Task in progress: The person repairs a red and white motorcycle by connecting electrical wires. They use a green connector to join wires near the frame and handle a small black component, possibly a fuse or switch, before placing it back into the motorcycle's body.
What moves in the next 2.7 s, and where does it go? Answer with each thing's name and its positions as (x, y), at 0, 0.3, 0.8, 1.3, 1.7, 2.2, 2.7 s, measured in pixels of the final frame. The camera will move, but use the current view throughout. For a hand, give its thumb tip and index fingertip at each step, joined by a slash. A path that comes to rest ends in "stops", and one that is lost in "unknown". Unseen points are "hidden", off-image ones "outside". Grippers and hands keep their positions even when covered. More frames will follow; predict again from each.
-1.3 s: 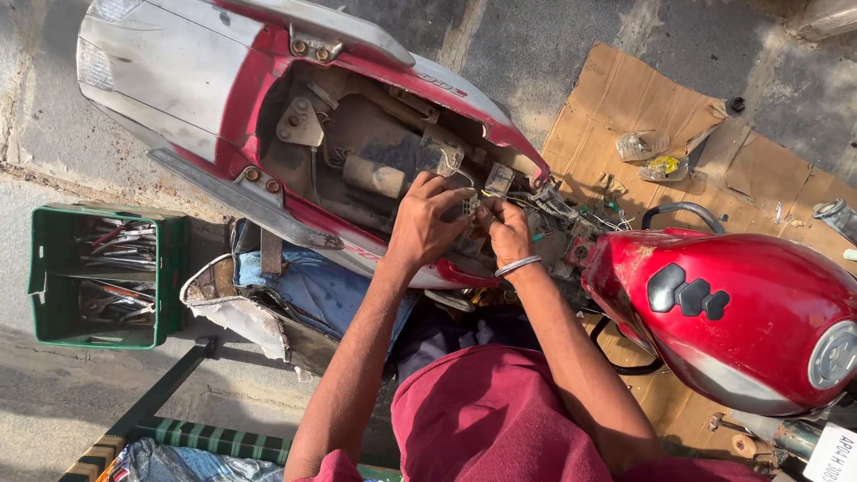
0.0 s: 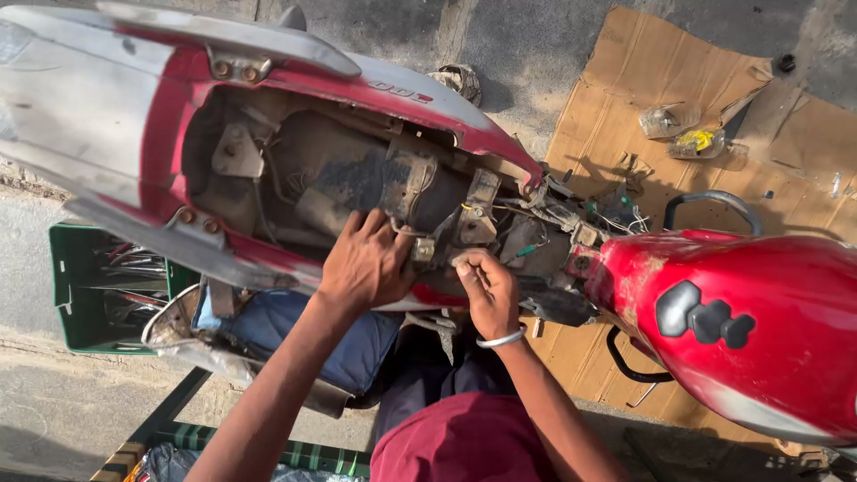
white plastic connector with wires: (423, 249) (425, 238) (428, 211) (424, 197) (430, 165) (437, 127) (437, 127)
dusty cylindrical wiring sleeve: (325, 212) (325, 212) (325, 212) (325, 212) (325, 212) (325, 212) (358, 169)
left hand: (415, 258)/(404, 239) (420, 269)/(406, 232) (424, 246)/(404, 220) (423, 226)/(404, 214) (414, 237)/(408, 224) (407, 233)/(407, 222) (410, 235)/(410, 215)
right hand: (459, 263)/(457, 267) (492, 201)/(491, 201) (555, 221)/(554, 213) (536, 193)/(548, 194) (434, 208)/(427, 179) (368, 176)/(345, 146) (370, 179)/(348, 163)

